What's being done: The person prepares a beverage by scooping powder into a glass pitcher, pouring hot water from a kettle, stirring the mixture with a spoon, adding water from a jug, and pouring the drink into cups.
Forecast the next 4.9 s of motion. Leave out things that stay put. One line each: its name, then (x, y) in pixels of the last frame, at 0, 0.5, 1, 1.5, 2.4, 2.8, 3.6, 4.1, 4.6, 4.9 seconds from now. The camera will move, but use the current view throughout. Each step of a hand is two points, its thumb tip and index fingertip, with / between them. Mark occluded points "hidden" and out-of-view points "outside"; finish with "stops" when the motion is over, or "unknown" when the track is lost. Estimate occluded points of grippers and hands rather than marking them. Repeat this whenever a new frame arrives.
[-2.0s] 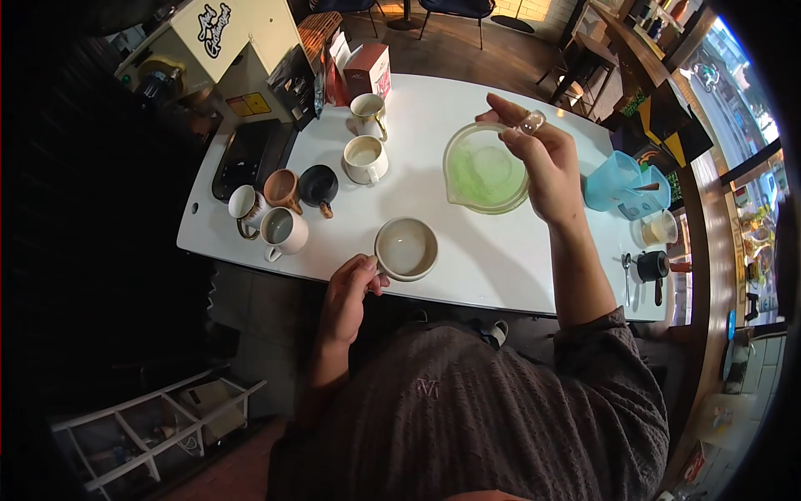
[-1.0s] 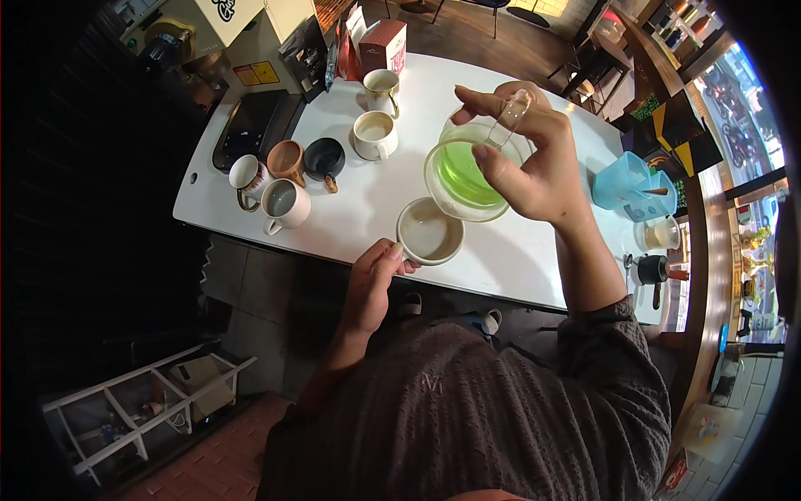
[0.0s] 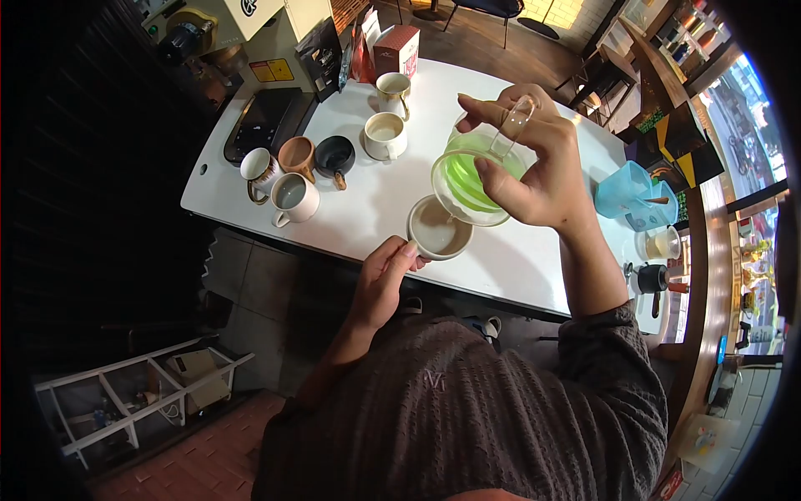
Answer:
clear glass pitcher: (483, 174) (482, 167) (485, 165) (492, 170) (482, 170) (484, 170) (484, 175) (469, 177) stops
left hand: (407, 243)/(416, 263) (410, 244)/(419, 260) (414, 244)/(427, 254) (419, 246)/(434, 254) (413, 242)/(418, 265) (411, 239)/(417, 260) (411, 247)/(416, 266) stops
right hand: (492, 168)/(470, 106) (487, 165)/(472, 118) (490, 165)/(475, 128) (499, 168)/(486, 132) (490, 168)/(480, 133) (493, 166)/(485, 139) (493, 172)/(482, 139) (480, 167)/(456, 109) (473, 167)/(446, 109) (473, 171)/(443, 113)

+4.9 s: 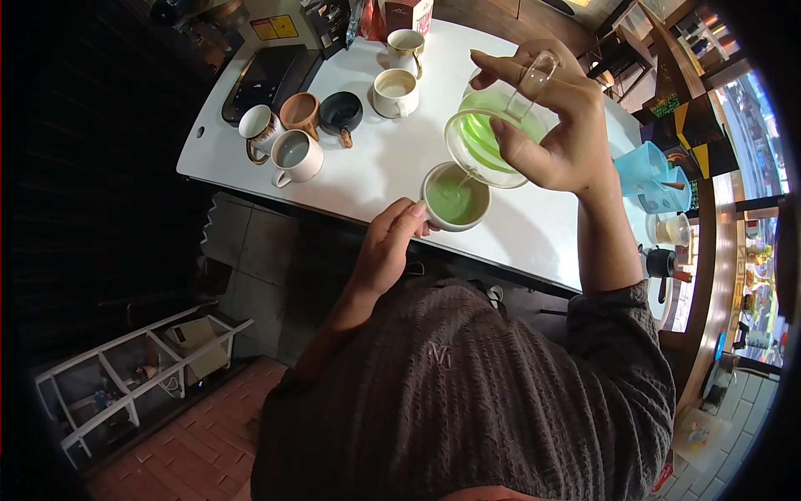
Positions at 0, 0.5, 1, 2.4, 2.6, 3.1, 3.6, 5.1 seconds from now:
clear glass pitcher: (498, 133) (491, 135) (486, 137) (490, 132) (493, 129) (509, 128) (525, 129) (599, 216)
cream cup with wooden handle: (456, 197) (454, 200) (447, 199) (451, 185) (455, 186) (468, 186) (479, 182) (482, 116)
left hand: (416, 206)/(425, 228) (417, 208)/(423, 231) (414, 209)/(421, 234) (423, 207)/(432, 223) (425, 207)/(437, 222) (437, 206)/(448, 219) (447, 201)/(456, 217) (464, 128)/(469, 143)
right hand: (508, 124)/(478, 58) (502, 126)/(470, 60) (496, 128)/(464, 60) (500, 122)/(472, 67) (502, 122)/(476, 65) (517, 117)/(492, 57) (533, 120)/(512, 61) (628, 214)/(625, 198)

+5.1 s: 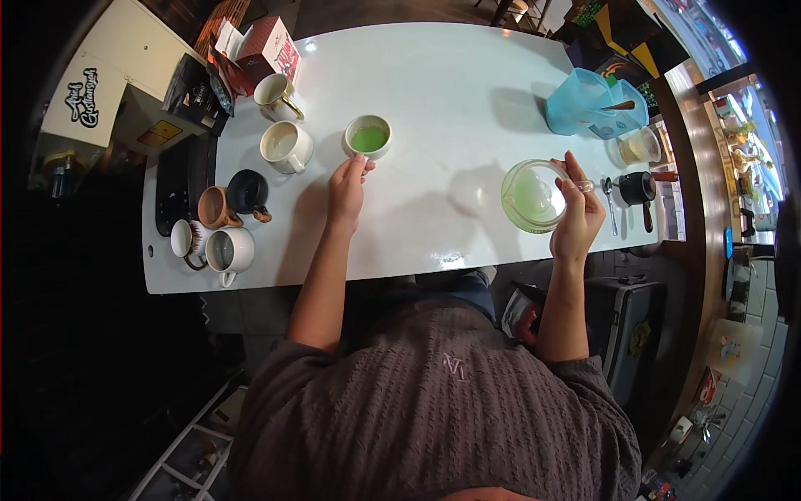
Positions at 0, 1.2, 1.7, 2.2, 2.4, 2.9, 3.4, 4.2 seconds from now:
clear glass pitcher: (536, 195) (501, 186) (517, 191) (515, 190) (506, 188) (495, 188) (484, 194) (515, 199)
brown ceramic cup: (218, 207) (212, 205) (213, 191) (200, 159) (267, 182) (339, 219) (346, 217) (362, 220)
left hand: (359, 155)/(373, 166) (225, 218)/(220, 227) (211, 209)/(209, 214) (186, 198)/(186, 196) (238, 220)/(244, 218) (320, 249)/(319, 244) (331, 249)/(329, 244) (336, 241)/(351, 253)
right hand: (568, 181)/(561, 160) (536, 167)/(524, 144) (553, 176)/(542, 155) (551, 173)/(536, 159) (543, 170)/(529, 154) (532, 168)/(518, 148) (517, 173)/(507, 149) (548, 184)/(547, 155)

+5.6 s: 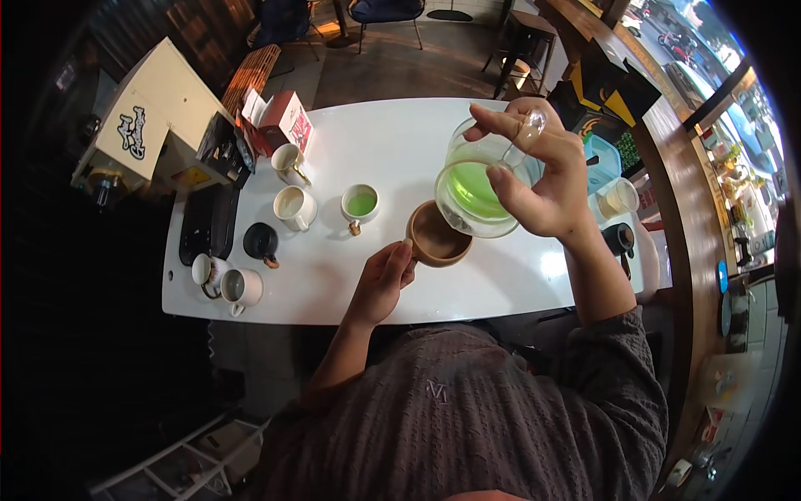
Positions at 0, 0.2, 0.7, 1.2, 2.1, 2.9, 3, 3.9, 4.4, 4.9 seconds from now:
clear glass pitcher: (486, 182) (494, 176) (515, 177) (513, 186) (438, 220) (328, 266) (322, 266) (288, 254) (275, 267) (280, 275)
brown ceramic cup: (439, 234) (447, 231) (472, 235) (470, 239) (422, 264) (358, 284) (354, 284) (329, 283) (333, 279) (342, 290)
left hand: (406, 243)/(409, 269) (414, 242)/(422, 266) (437, 244)/(448, 268) (434, 253)/(445, 278) (381, 277)/(397, 304) (322, 298)/(344, 314) (318, 298)/(341, 313) (300, 297)/(312, 319) (301, 295)/(325, 309) (310, 305)/(334, 320)
right hand: (500, 176)/(480, 109) (508, 172)/(483, 106) (524, 178)/(495, 121) (524, 188)/(489, 126) (445, 228)/(408, 168) (338, 271)/(294, 224) (333, 271)/(289, 224) (297, 264)/(265, 221) (285, 270)/(237, 224) (288, 276)/(237, 230)

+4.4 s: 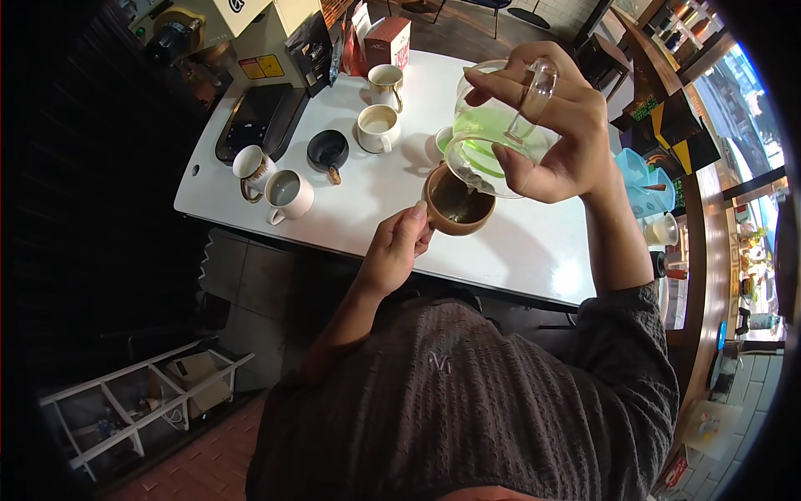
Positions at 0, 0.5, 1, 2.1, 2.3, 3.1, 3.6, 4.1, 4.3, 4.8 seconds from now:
clear glass pitcher: (501, 135) (512, 145) (510, 157) (506, 170) (504, 173) (487, 175) (487, 173) (495, 162) (494, 150) (493, 114)
brown ceramic cup: (458, 199) (465, 214) (469, 221) (468, 220) (467, 221) (458, 214) (460, 214) (459, 208) (456, 204) (408, 204)
left hand: (414, 206)/(430, 231) (422, 220)/(436, 246) (433, 231)/(437, 263) (431, 231)/(438, 262) (432, 231)/(439, 262) (419, 225)/(432, 257) (419, 225)/(432, 253) (421, 221)/(435, 249) (415, 218)/(436, 239) (375, 225)/(388, 250)
right hand: (509, 145)/(474, 68) (520, 152)/(485, 71) (523, 167)/(483, 84) (523, 193)/(495, 113) (520, 194)/(488, 115) (501, 209)/(469, 125) (502, 203)/(472, 127) (506, 187)/(479, 115) (508, 162)/(484, 94) (505, 91)/(500, 81)

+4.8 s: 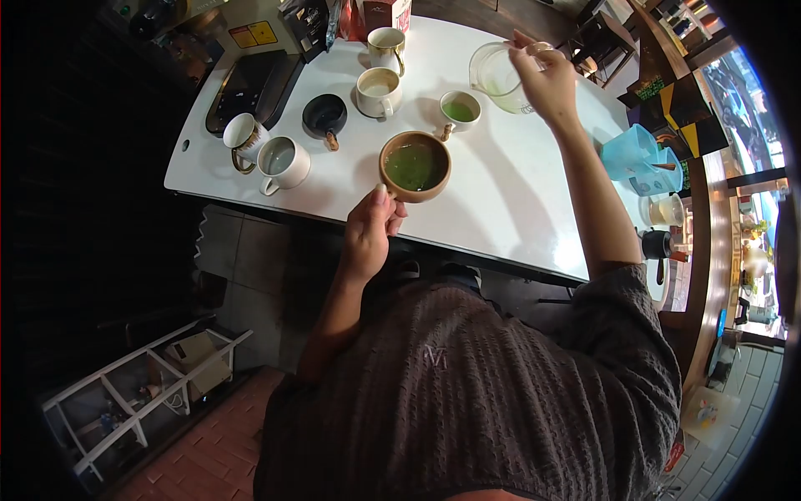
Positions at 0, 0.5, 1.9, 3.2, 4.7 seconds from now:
clear glass pitcher: (504, 76) (484, 79) (470, 73) (617, 191) (610, 213)
brown ceramic cup: (414, 167) (390, 176) (389, 175) (497, 157) (509, 119)
left hand: (378, 189)/(392, 216) (358, 201)/(372, 226) (360, 198)/(373, 225) (482, 170)/(482, 194) (504, 128)/(504, 146)
right hand: (518, 52)/(512, 43) (477, 78)/(476, 51) (466, 91)/(451, 66) (630, 189)/(635, 181) (632, 214)/(623, 203)

